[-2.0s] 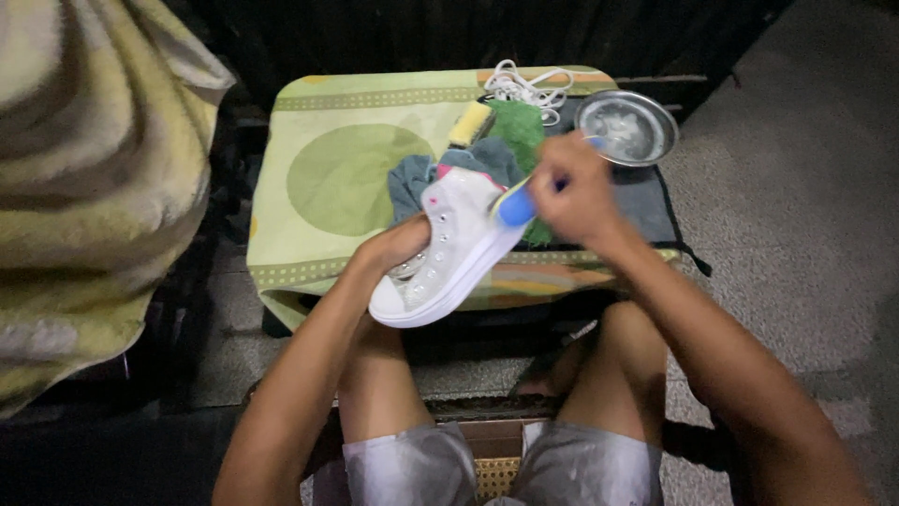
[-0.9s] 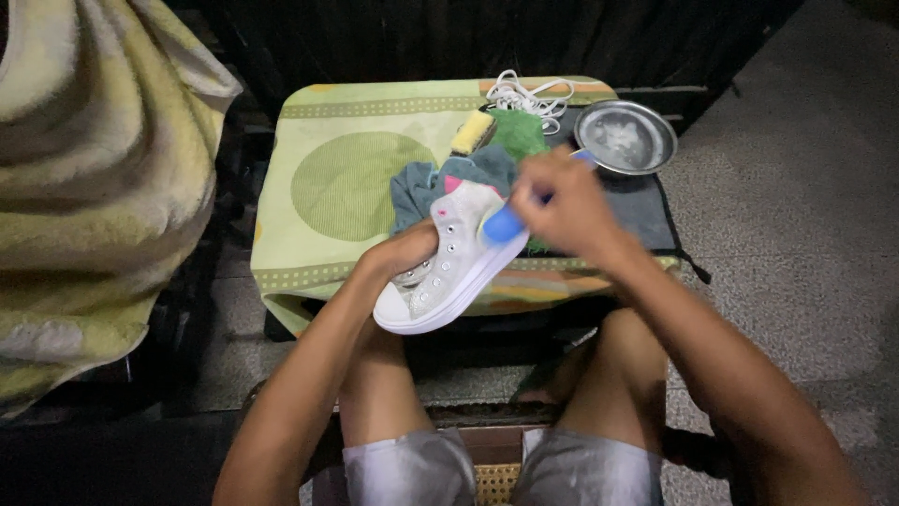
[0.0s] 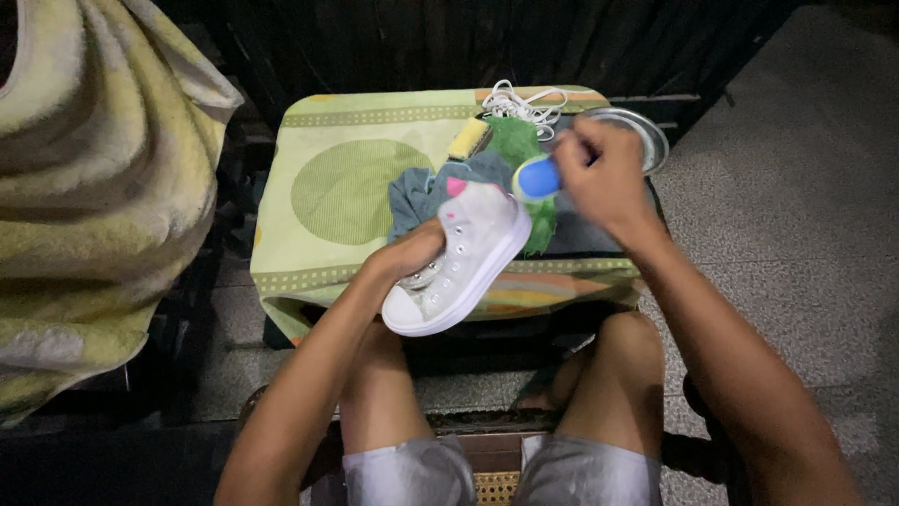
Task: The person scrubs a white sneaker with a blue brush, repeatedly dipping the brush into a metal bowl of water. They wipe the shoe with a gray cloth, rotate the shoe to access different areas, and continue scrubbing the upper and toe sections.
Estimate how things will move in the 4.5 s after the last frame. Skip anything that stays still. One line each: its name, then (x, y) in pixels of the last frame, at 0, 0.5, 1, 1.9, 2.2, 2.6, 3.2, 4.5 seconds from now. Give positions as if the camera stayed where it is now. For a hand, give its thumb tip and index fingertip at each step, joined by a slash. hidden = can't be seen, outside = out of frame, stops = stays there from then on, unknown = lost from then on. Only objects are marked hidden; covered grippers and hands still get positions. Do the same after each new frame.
blue scrub brush: (562, 167) (547, 180) (519, 208) (513, 212) (511, 207) (527, 194) (667, 130) (611, 130)
left hand: (478, 227)/(503, 221) (474, 233)/(498, 219) (478, 234)/(499, 214) (459, 235)/(485, 226) (468, 237)/(483, 237) (469, 231)/(486, 232) (470, 221)/(488, 202) (467, 220)/(484, 222)
right hand: (562, 137)/(580, 164) (531, 158)/(553, 162) (481, 202)/(513, 198) (471, 210)/(507, 202) (470, 201)/(509, 197) (487, 182)/(525, 181) (637, 133)/(673, 127) (591, 138)/(606, 109)

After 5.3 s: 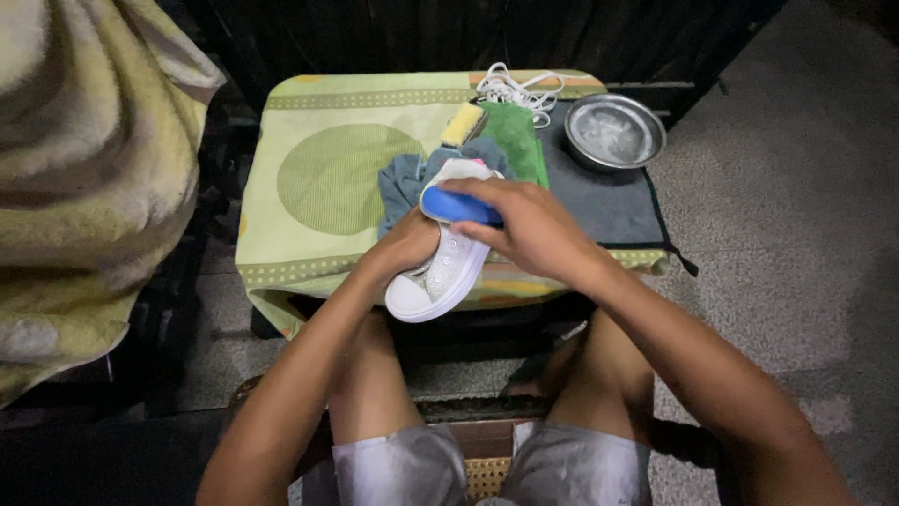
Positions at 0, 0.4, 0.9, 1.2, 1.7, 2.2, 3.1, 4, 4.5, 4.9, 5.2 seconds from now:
white high-top sneaker: (448, 252) (460, 244) (462, 253) (467, 250) (458, 249) (453, 245) (448, 233) (446, 235) (448, 238) (463, 227) (447, 208)
blue scrub brush: (479, 212) (505, 167) (500, 190) (515, 174) (502, 202) (494, 216) (528, 162) (506, 185) (485, 220) (496, 246) (489, 250)
left hand: (466, 207)/(475, 215) (475, 206)/(477, 217) (481, 210)/(472, 217) (482, 202)/(470, 215) (470, 204)/(469, 216) (464, 201)/(467, 206) (453, 202)/(464, 191) (453, 203)/(468, 177) (453, 201)/(468, 166) (462, 201)/(475, 159) (434, 175)/(435, 141)
right hand: (452, 227)/(434, 180) (480, 181)/(478, 134) (480, 205)/(474, 171) (498, 186)/(494, 148) (475, 214)/(464, 180) (465, 233)/(446, 192) (504, 181)/(492, 139) (481, 200)/(468, 161) (464, 240)/(451, 202) (479, 271)/(456, 234) (465, 263)/(437, 233)

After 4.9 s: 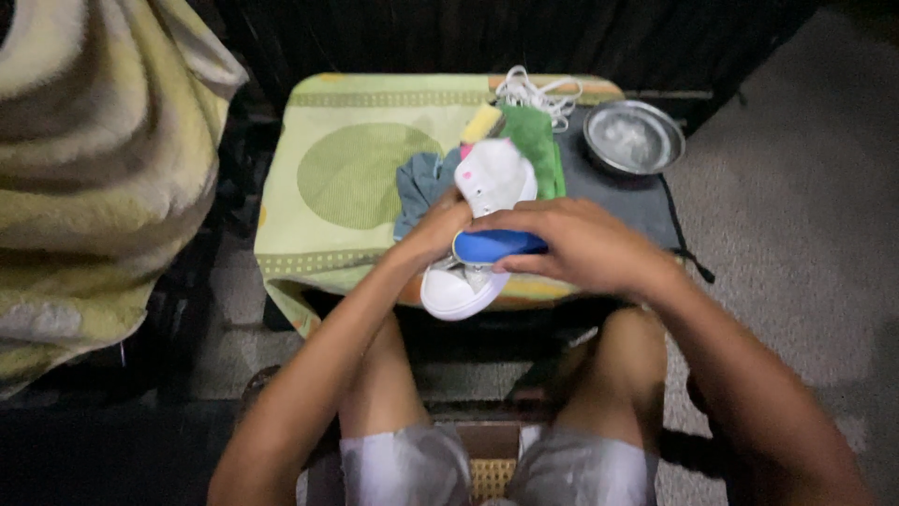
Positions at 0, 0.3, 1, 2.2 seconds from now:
white high-top sneaker: (479, 226) (464, 207) (453, 210) (453, 213)
blue scrub brush: (514, 245) (507, 248) (505, 234) (519, 186)
left hand: (480, 200)/(494, 160) (453, 174)/(455, 141) (451, 180)/(458, 152) (460, 175)/(456, 156)
right hand: (496, 269)/(474, 231) (482, 261)/(456, 230) (482, 256)/(467, 223) (485, 201)/(489, 165)

